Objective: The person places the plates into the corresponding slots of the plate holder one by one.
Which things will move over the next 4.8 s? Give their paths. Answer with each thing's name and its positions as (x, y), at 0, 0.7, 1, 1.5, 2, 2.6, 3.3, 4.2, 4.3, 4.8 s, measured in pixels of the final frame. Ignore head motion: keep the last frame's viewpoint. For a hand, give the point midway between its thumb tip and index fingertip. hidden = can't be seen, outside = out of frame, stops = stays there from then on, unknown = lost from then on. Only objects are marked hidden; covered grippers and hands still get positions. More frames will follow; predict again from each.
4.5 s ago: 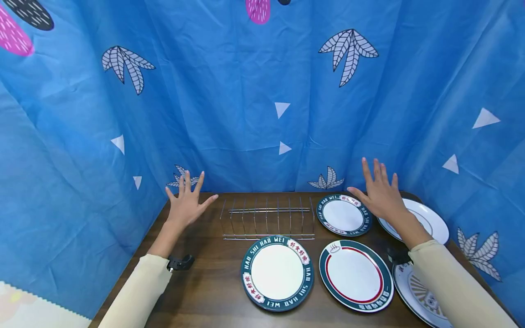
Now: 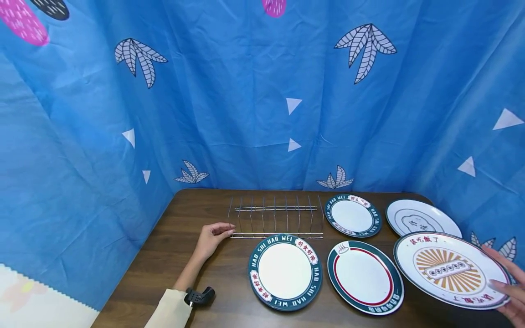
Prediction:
white plate with orange sunburst: (450, 270) (407, 239) (390, 231) (360, 218) (331, 211) (302, 205) (275, 201) (251, 202) (250, 203) (248, 207)
right hand: (493, 266) (447, 230) (427, 221) (391, 204) (357, 193) (321, 186) (287, 181) (251, 185) (248, 186) (242, 191)

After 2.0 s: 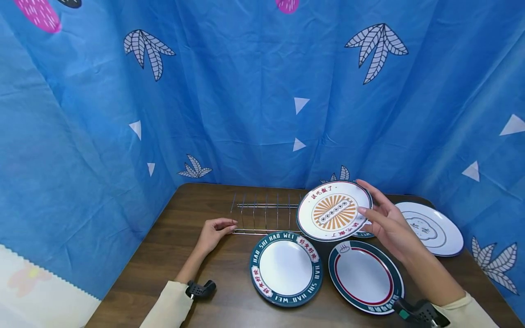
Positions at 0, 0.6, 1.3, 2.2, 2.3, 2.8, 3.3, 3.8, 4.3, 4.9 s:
white plate with orange sunburst: (334, 211) (305, 204) (278, 199) (255, 199) (253, 200) stops
right hand: (361, 195) (325, 186) (292, 180) (256, 182) (252, 183) (246, 188) (246, 190) (260, 196) (302, 196) (365, 184)

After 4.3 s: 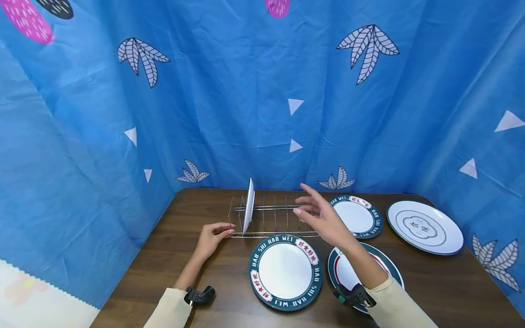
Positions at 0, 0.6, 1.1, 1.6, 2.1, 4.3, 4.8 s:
right hand: (298, 197) (361, 184) (401, 185) (428, 189) (446, 201) (460, 226) (456, 211)

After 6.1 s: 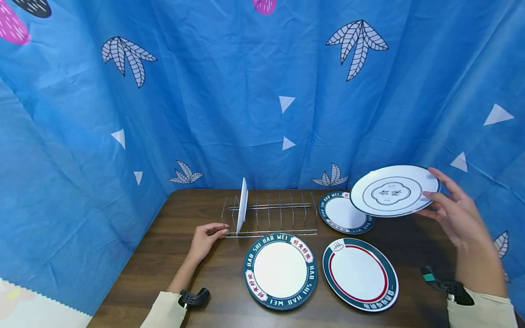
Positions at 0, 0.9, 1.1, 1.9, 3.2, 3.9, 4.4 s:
white plate with dark floral emblem: (393, 192) (346, 195) (334, 197) (292, 197) (255, 195) (252, 201) (252, 202)
right hand: (432, 180) (377, 180) (363, 181) (307, 178) (252, 176) (243, 183) (245, 186)

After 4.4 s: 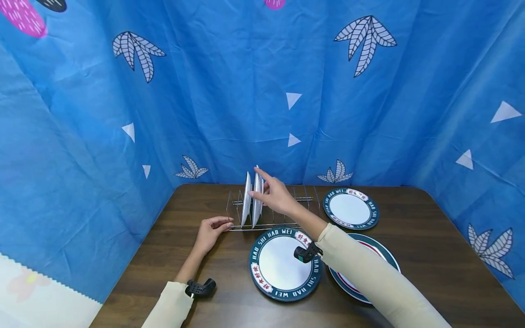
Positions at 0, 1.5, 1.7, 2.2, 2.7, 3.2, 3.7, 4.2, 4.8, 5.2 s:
teal-rimmed plate with red ring: (367, 258) (367, 258) (367, 258) (367, 258) (367, 258) (367, 258) (366, 268) (374, 273) (375, 276) (376, 261)
right hand: (251, 181) (333, 203) (345, 209) (372, 222) (390, 236) (390, 244) (384, 250) (386, 250) (384, 246) (389, 235)

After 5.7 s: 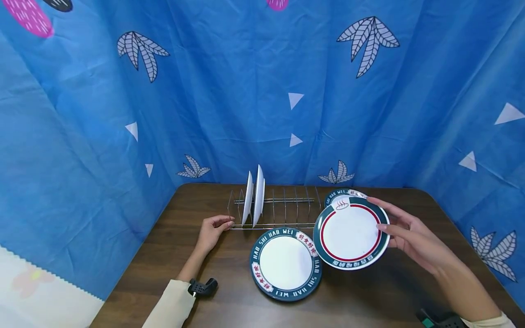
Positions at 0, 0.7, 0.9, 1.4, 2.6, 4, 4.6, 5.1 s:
teal-rimmed plate with red ring: (351, 232) (321, 205) (312, 199) (292, 193) (270, 200) stops
right hand: (377, 213) (341, 183) (330, 179) (305, 173) (267, 182) (309, 187) (340, 179) (367, 177)

